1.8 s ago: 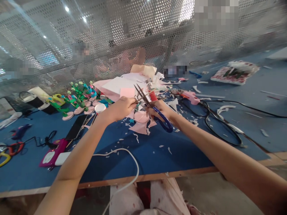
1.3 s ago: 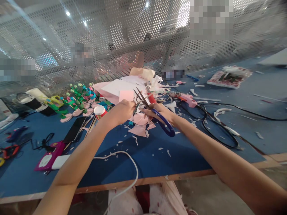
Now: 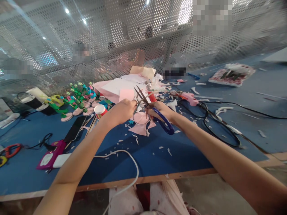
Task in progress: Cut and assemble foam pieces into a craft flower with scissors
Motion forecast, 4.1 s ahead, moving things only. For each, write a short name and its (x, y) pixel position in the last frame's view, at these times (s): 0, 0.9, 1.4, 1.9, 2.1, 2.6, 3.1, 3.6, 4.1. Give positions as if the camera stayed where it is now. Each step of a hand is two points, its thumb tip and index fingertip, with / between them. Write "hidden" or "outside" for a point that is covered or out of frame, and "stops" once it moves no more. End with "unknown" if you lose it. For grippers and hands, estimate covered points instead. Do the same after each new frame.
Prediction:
left hand: (135, 107)/(134, 110) (137, 105)/(135, 111) (136, 104)/(136, 108) (136, 103)/(136, 105) (136, 103)/(138, 103) (137, 105)/(139, 106) (137, 104)/(138, 105) (135, 103)/(137, 102) (135, 104)/(137, 101)

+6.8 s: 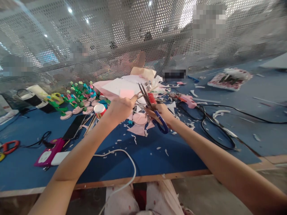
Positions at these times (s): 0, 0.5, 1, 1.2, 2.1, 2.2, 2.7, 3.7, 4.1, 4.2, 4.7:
small green foam piece: hidden hidden hidden hidden (136, 100) (137, 100) hidden hidden hidden hidden (141, 104)
left hand: (128, 104)/(135, 97) (126, 102)/(134, 96) (134, 109)/(141, 104) (134, 109)/(141, 104) (130, 104)/(131, 102) (131, 104)/(132, 103) (131, 107)/(135, 104) stops
right hand: (143, 110)/(149, 116) (143, 112)/(149, 117) (142, 116)/(143, 108) (143, 115)/(144, 109) (142, 109)/(150, 115) (142, 110)/(150, 115) (142, 111)/(146, 116) (144, 116)/(147, 118) (144, 113)/(153, 117) (143, 114)/(153, 117) (141, 110)/(154, 116)

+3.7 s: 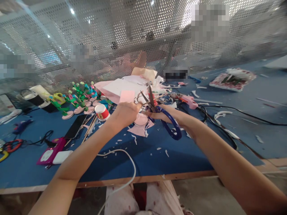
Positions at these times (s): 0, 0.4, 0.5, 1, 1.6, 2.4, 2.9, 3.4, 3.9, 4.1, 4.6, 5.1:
blue-handled scissors: (157, 110) (156, 109) (156, 110) (155, 110) (155, 109) (154, 110) (154, 109) (153, 110) (153, 108) (153, 108) (149, 108) (149, 108)
small green foam piece: hidden hidden hidden (142, 104) (142, 104) (141, 103) (141, 103) (140, 103) (140, 103) (140, 103) (136, 99) (135, 98)
left hand: (133, 109)/(138, 105) (133, 108)/(138, 105) (132, 108)/(138, 105) (132, 107)/(137, 104) (135, 106)/(137, 103) (134, 106)/(136, 103) (135, 106)/(137, 103) (131, 107)/(137, 103) (132, 106)/(137, 102) (132, 106)/(137, 102) (128, 104)/(134, 99) (126, 102)/(132, 99)
right hand: (145, 116)/(147, 118) (144, 113)/(154, 117) (143, 114)/(153, 117) (142, 110)/(155, 117) (144, 111)/(152, 117) (144, 111)/(151, 116) (145, 111)/(151, 116) (140, 112)/(150, 116) (143, 109)/(149, 116) (144, 111)/(149, 117) (140, 108)/(147, 116) (140, 107)/(147, 115)

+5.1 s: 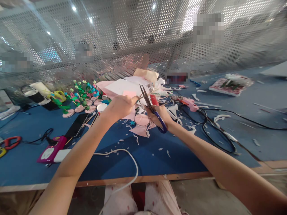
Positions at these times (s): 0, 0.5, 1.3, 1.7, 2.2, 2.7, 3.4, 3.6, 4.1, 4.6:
blue-handled scissors: (152, 109) (153, 109) (154, 110) (154, 110) (161, 106) (160, 106) (158, 105) (156, 111) (153, 109) (156, 116)
small green foam piece: (139, 99) (140, 100) (139, 102) (141, 105) (139, 100) (134, 101) (131, 103) (131, 106) (137, 103) (131, 110)
thin wooden stick: hidden hidden hidden hidden (138, 97) (133, 102) (130, 102) (132, 102) (135, 102) (129, 114)
left hand: (130, 102)/(135, 99) (133, 103)/(134, 101) (136, 104)/(135, 100) (138, 107)/(137, 106) (141, 102)/(140, 107) (135, 102)/(137, 105) (130, 104)/(132, 110) (131, 108)/(132, 113) (139, 105)/(139, 109) (127, 104)/(133, 102)
right hand: (143, 107)/(149, 116) (143, 108)/(151, 117) (145, 111)/(153, 121) (147, 111)/(149, 120) (153, 104)/(161, 106) unknown

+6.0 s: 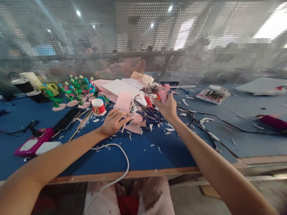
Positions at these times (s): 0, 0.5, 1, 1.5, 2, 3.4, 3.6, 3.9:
pink hot glue gun: (162, 93) (154, 97) (153, 97) (152, 96) (152, 96) hidden (183, 108) (183, 108)
left hand: (126, 120)/(133, 119) (125, 118)/(130, 115) (126, 117)/(130, 115) (126, 117)/(131, 115) (126, 117)/(130, 115) (126, 118)/(132, 114) (126, 117)/(131, 112) (129, 121)/(133, 118)
right hand: (153, 99)/(162, 100) (149, 103)/(156, 104) (149, 104)/(153, 104) (149, 103)/(153, 103) (150, 104)/(152, 102) (176, 102)/(184, 97) (154, 101)/(158, 102) (131, 113)/(129, 116)

